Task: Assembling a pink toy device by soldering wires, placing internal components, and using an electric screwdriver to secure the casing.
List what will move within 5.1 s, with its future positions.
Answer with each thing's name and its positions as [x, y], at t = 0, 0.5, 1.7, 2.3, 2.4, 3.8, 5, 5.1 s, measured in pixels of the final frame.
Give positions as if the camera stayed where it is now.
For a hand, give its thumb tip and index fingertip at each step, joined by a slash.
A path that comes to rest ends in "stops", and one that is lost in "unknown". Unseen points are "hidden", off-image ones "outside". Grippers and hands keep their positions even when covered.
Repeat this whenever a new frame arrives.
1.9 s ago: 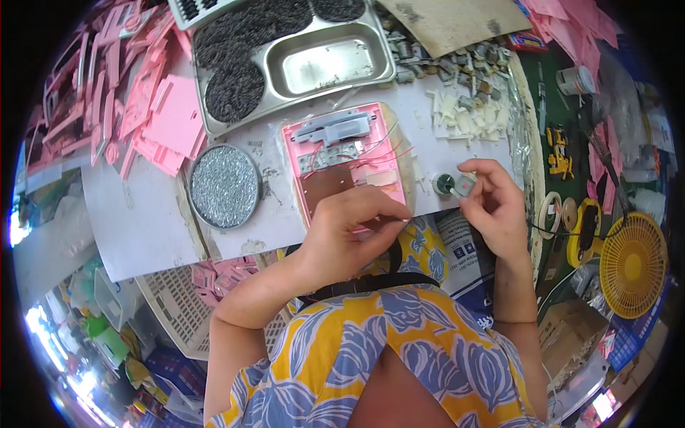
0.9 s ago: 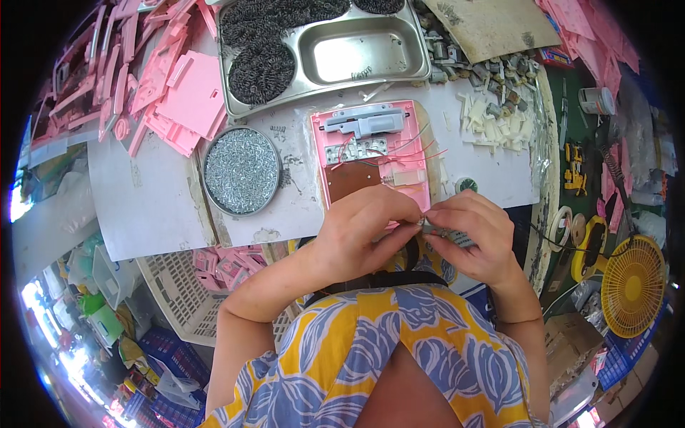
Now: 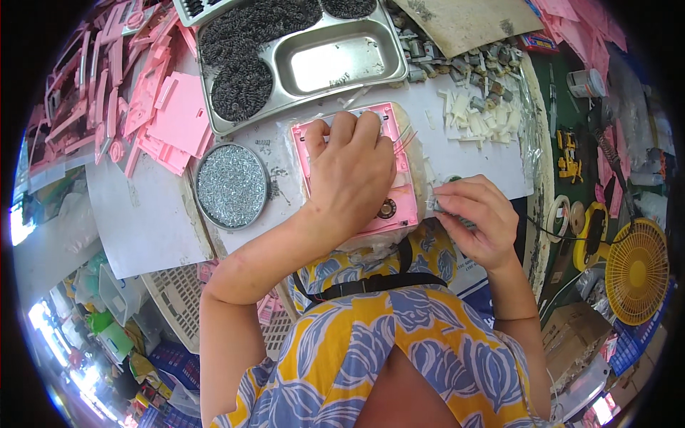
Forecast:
small silver motor: [436, 202] [423, 194] hidden [386, 151] [385, 150] [398, 151] [394, 179] [393, 179]
left hand: [387, 159]/[380, 153] [341, 178]/[339, 172] [355, 173]/[354, 150] [333, 176]/[327, 170] [334, 176]/[328, 170] [374, 215]/[377, 200] [381, 193]/[378, 175] [381, 192]/[377, 174]
right hand: [436, 211]/[441, 199] [427, 201]/[429, 181] [382, 163]/[381, 156] [395, 176]/[396, 168] [394, 174]/[395, 168] [410, 165]/[403, 141] [406, 185]/[400, 171] [405, 185]/[399, 171]

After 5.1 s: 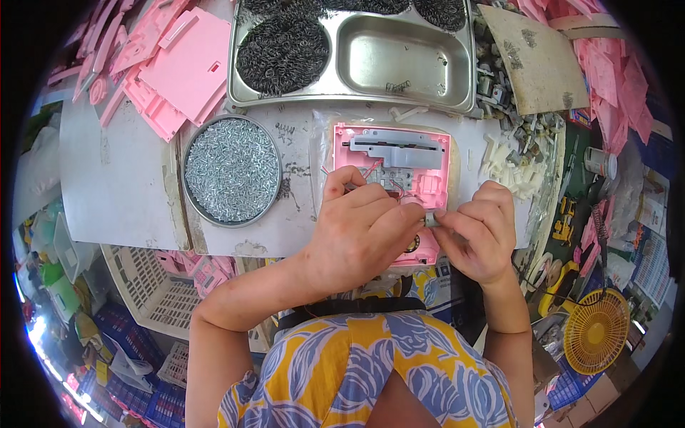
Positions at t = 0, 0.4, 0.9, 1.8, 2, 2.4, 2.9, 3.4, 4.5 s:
small silver motor: [431, 218] [431, 217] [435, 187] stops
black soldering iron: [600, 238] [600, 238] [600, 238] [600, 238] [600, 238] [600, 238] [594, 290] [493, 187] [493, 257]
left hand: [412, 226]/[420, 210] [413, 229]/[416, 206] [408, 228]/[398, 222] [414, 199]/[418, 158] [425, 208]/[438, 186] [414, 195]/[416, 192] [422, 197]/[419, 190] [427, 201]/[424, 194] [418, 198]/[422, 189]
right hand: [434, 223]/[443, 214] [435, 222]/[444, 213] [439, 200]/[443, 178] [417, 210]/[426, 195] [442, 209]/[449, 198] [578, 249]/[580, 245] [598, 294]/[599, 279] [439, 207]/[482, 148] [475, 254]/[491, 239]

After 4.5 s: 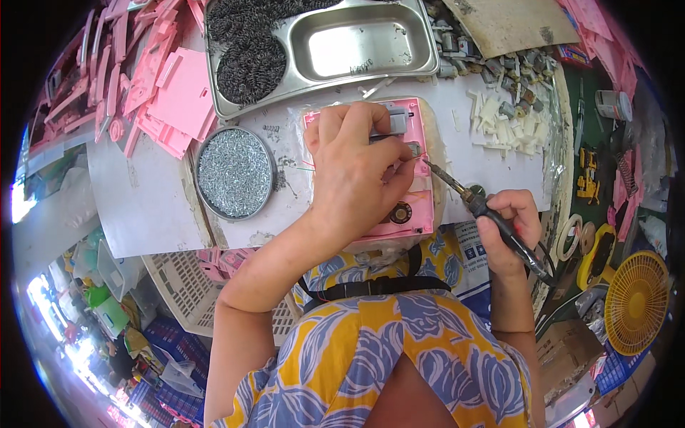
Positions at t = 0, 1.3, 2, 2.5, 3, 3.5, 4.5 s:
black soldering iron: [492, 217] [499, 204] [512, 205] [498, 202] [484, 200] [505, 182] [523, 173]
left hand: [402, 168]/[402, 158] [404, 163]/[402, 154] [404, 165]/[403, 155] [404, 160]/[400, 153] [404, 160]/[399, 152] [405, 159]/[400, 152] [325, 182]/[326, 162]
right hand: [477, 218]/[493, 200] [491, 204]/[502, 188] [502, 210]/[518, 192] [484, 206]/[502, 188] [469, 203]/[485, 183] [499, 180]/[504, 165] [528, 176]/[533, 155]

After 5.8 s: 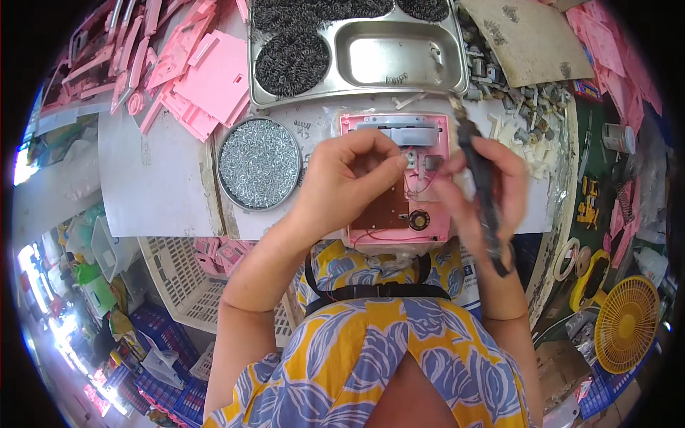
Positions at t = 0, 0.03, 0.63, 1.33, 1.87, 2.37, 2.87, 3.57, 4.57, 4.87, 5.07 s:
black soldering iron: [478, 171] [489, 179] [475, 209] [469, 211] [467, 208] [468, 205] [476, 208] [512, 216] [475, 195] [459, 188] [498, 202]
left hand: [399, 167]/[395, 168] [396, 167]/[391, 167] [394, 161]/[388, 158] [393, 157]/[387, 156] stops
right hand: [445, 179]/[477, 141] [458, 184]/[490, 150] [465, 222]/[478, 200] [454, 213]/[465, 199] [455, 211]/[463, 194] [455, 210]/[464, 190] [462, 215]/[474, 195] [502, 226]/[519, 205] [448, 219]/[467, 187] [435, 206]/[451, 173] [468, 219]/[490, 193]

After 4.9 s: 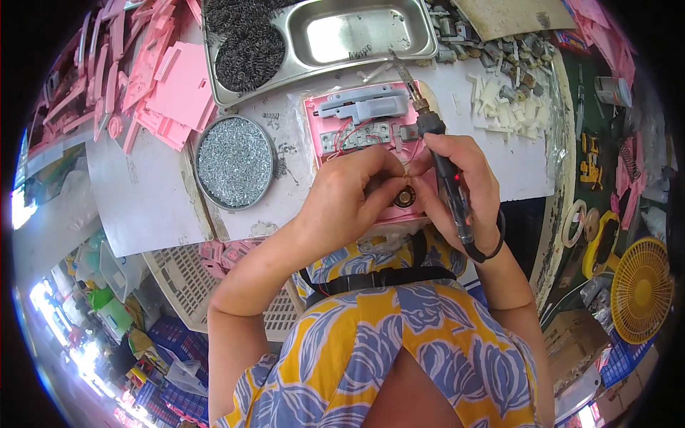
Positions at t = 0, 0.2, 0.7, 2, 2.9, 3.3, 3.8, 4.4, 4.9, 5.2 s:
black soldering iron: [440, 155] [486, 165] [490, 225] [504, 227] [493, 229] [586, 239] [635, 198] [635, 179] stops
left hand: [395, 183]/[393, 179] [398, 186]/[401, 179] [398, 190]/[405, 181] [389, 202]/[407, 190] [400, 213]/[400, 204] [387, 214]/[392, 205] [389, 203]/[401, 190] [399, 192]/[406, 175] [390, 163]/[412, 137] [381, 164]/[396, 142]
right hand: [419, 179]/[427, 140] [457, 189]/[475, 156] [480, 234]/[487, 222] [494, 233]/[501, 217] [478, 236]/[482, 221] [588, 233]/[590, 220] [643, 192]/[641, 192] [422, 215]/[423, 189] [445, 150]/[448, 140] [423, 137]/[434, 131]

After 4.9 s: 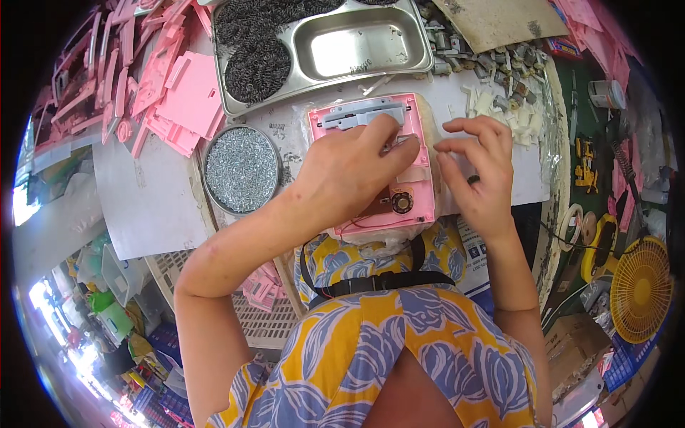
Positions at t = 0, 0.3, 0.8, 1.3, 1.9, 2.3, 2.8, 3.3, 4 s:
pink plastic casing cover: hidden hidden hidden hidden hidden hidden hidden [487, 117] [375, 162]
left hand: [389, 172]/[410, 147] [381, 172]/[395, 152] [356, 175]/[378, 159] [354, 177]/[378, 160] [346, 145]/[343, 127] [377, 219]/[395, 152] [359, 223]/[391, 165] [425, 188]/[419, 106] [358, 187]/[313, 124]
right hand: [441, 159]/[443, 149] [420, 147]/[431, 141] [422, 146]/[432, 148] [426, 149]/[432, 143] [429, 150]/[439, 153] [503, 128]/[509, 128] [583, 26]/[584, 22] [592, 109]/[579, 65] [418, 197]/[421, 142]

